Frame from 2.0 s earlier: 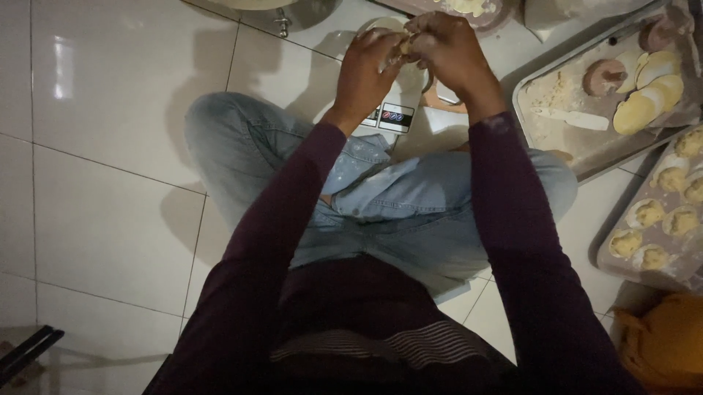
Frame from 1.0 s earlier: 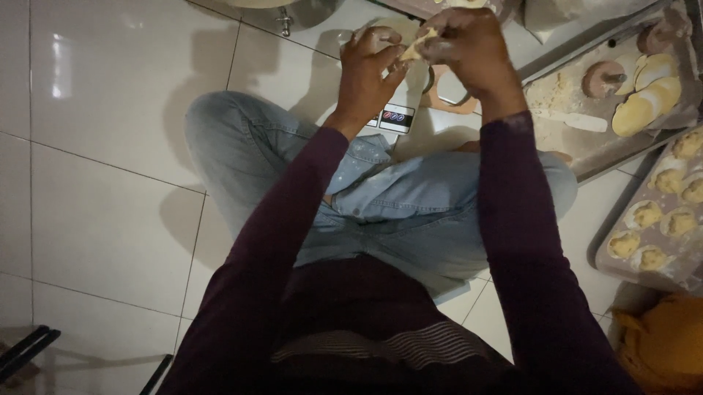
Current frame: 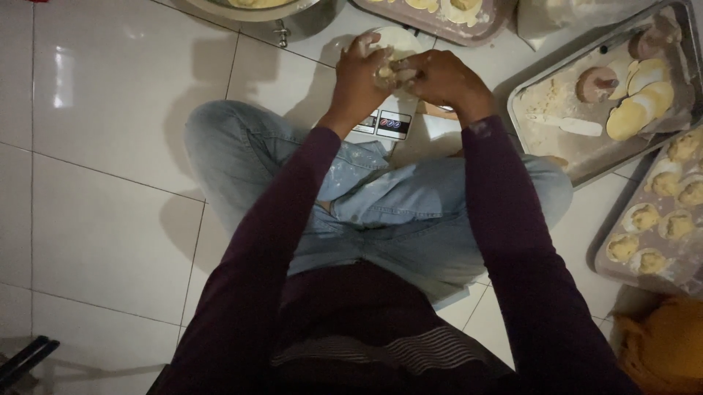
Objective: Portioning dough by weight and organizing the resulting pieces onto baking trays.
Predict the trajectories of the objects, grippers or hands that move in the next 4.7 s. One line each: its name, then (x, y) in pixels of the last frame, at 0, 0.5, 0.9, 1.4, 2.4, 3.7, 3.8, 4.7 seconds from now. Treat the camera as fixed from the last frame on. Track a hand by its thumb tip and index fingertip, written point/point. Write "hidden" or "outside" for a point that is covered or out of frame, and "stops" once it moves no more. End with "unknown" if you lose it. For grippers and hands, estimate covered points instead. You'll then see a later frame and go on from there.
yellow dough portion: (387, 75) (384, 68) (388, 72) (385, 66) (392, 55) (390, 69) (388, 72) (391, 89)
left hand: (394, 82)/(390, 54) (384, 79)/(378, 40) (387, 95)/(372, 39) (383, 77)/(387, 39) (374, 48)/(378, 41) (386, 80)/(365, 37) (385, 80)/(366, 36) (391, 64)/(384, 38)
right hand: (409, 88)/(400, 70) (411, 84)/(399, 65) (404, 80)/(394, 65) (429, 69)/(421, 21) (427, 69)/(428, 24) (394, 67)/(401, 23) (399, 63)/(405, 23) (425, 36)/(407, 34)

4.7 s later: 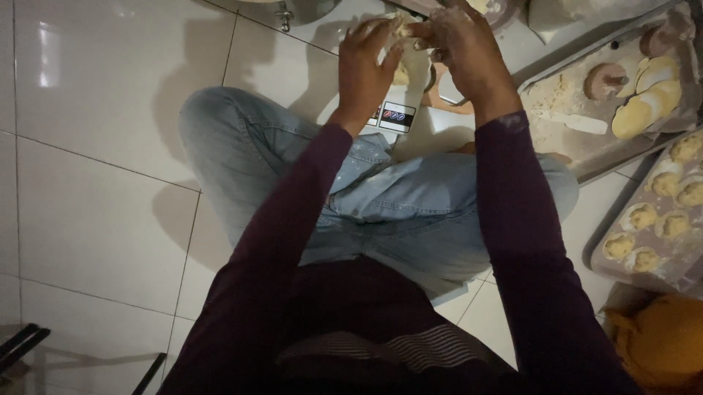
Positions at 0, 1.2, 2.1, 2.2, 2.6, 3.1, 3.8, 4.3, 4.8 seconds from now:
yellow dough portion: (401, 75) (394, 47) outside outside outside outside outside stops
left hand: (402, 47)/(396, 19) (329, 35)/(331, 24) (346, 30)/(346, 18) (352, 43)/(354, 29) (353, 57)/(367, 33) (358, 62)/(365, 38) (353, 50)/(365, 32) outside outside
right hand: (443, 18)/(423, 15) (402, 52)/outside outside outside outside outside outside outside (478, 7)/outside

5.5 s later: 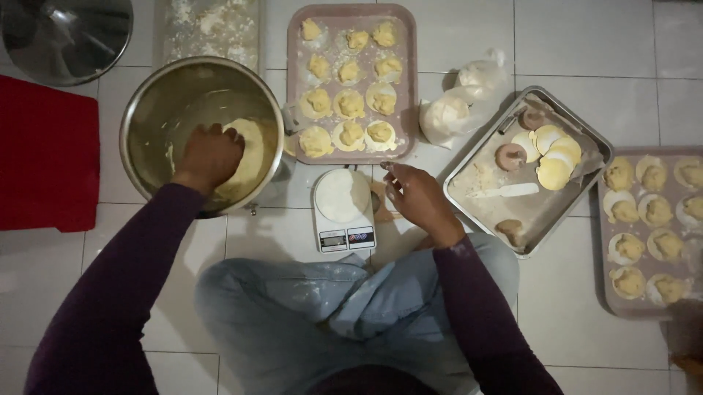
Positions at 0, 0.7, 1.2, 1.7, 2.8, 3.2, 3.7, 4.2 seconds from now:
pink tray of dough portions: (350, 83) (350, 83) (354, 88) (357, 85) (359, 82) (381, 73) (461, 69) (580, 72)
left hand: (234, 147)/(235, 141) (209, 137)/(219, 120) (215, 166)/(212, 164) (347, 170)/(342, 151) (310, 93)/(275, 89) (326, 89)/(290, 79) (395, 64)/(355, 44) (448, 49)/(414, 8)
right hand: (391, 188)/(387, 170) (392, 186)/(387, 168) (405, 122)/(407, 115) (400, 91)/(413, 96) (414, 75)/(417, 80) (445, 72)/(447, 73) (540, 100)/(551, 83) (624, 136)/(626, 129)

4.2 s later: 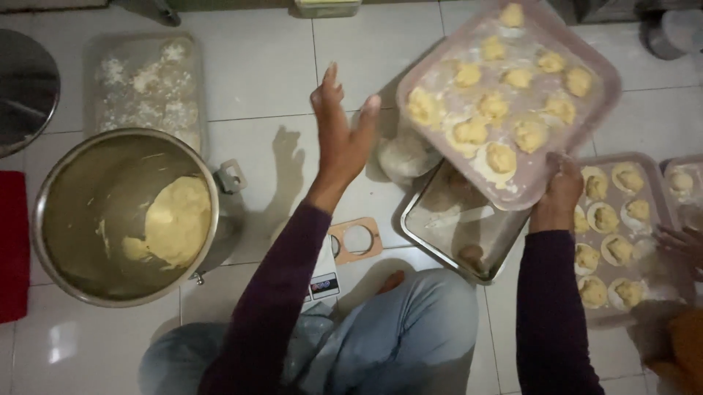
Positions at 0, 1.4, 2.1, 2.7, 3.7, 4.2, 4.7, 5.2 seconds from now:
pink tray of dough portions: (509, 101) (544, 84) (510, 73) stops
large steel pot of dough: (126, 217) (126, 217) (126, 217) (126, 217) (118, 209) (78, 251) (37, 268) (31, 270)
grey floured tray with paper liners: (146, 90) (146, 90) (146, 90) (146, 90) (146, 90) (146, 90) (146, 90) (140, 104)
steel tray holding liners and tools: (467, 225) (467, 225) (464, 190) (482, 199) stops
left hand: (373, 104)/(333, 68) (277, 235)/(249, 208) (275, 261)/(257, 235) (258, 286)/(228, 259) (155, 255)/(114, 241) (102, 312)/(82, 305) (60, 330)/(38, 340) (62, 332)/(39, 341)
right hand: (559, 157)/(559, 150) (550, 123)/(549, 125) (403, 210)/(418, 179) (420, 246)/(441, 225) (280, 152)/(287, 140) (206, 179)/(218, 175) (222, 148)/(225, 145) (213, 132)/(226, 133)

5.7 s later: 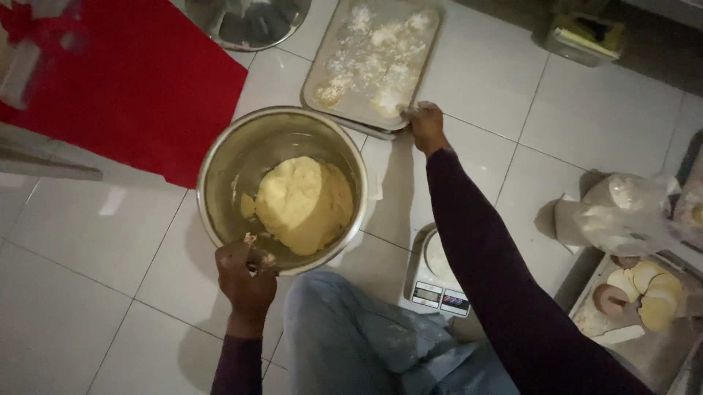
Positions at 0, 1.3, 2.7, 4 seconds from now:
large steel pot of dough: (282, 190) (292, 202) (290, 208) (319, 225)
grey floured tray with paper liners: (373, 59) (500, 150) (499, 155) (502, 206)
left hand: (272, 250)/(254, 244) (251, 255)/(247, 234) (247, 259)/(244, 245) (373, 250)/(355, 234)
right hand: (409, 108)/(422, 103) (522, 208)/(534, 198) (531, 210)/(539, 195) (544, 261)/(558, 243)

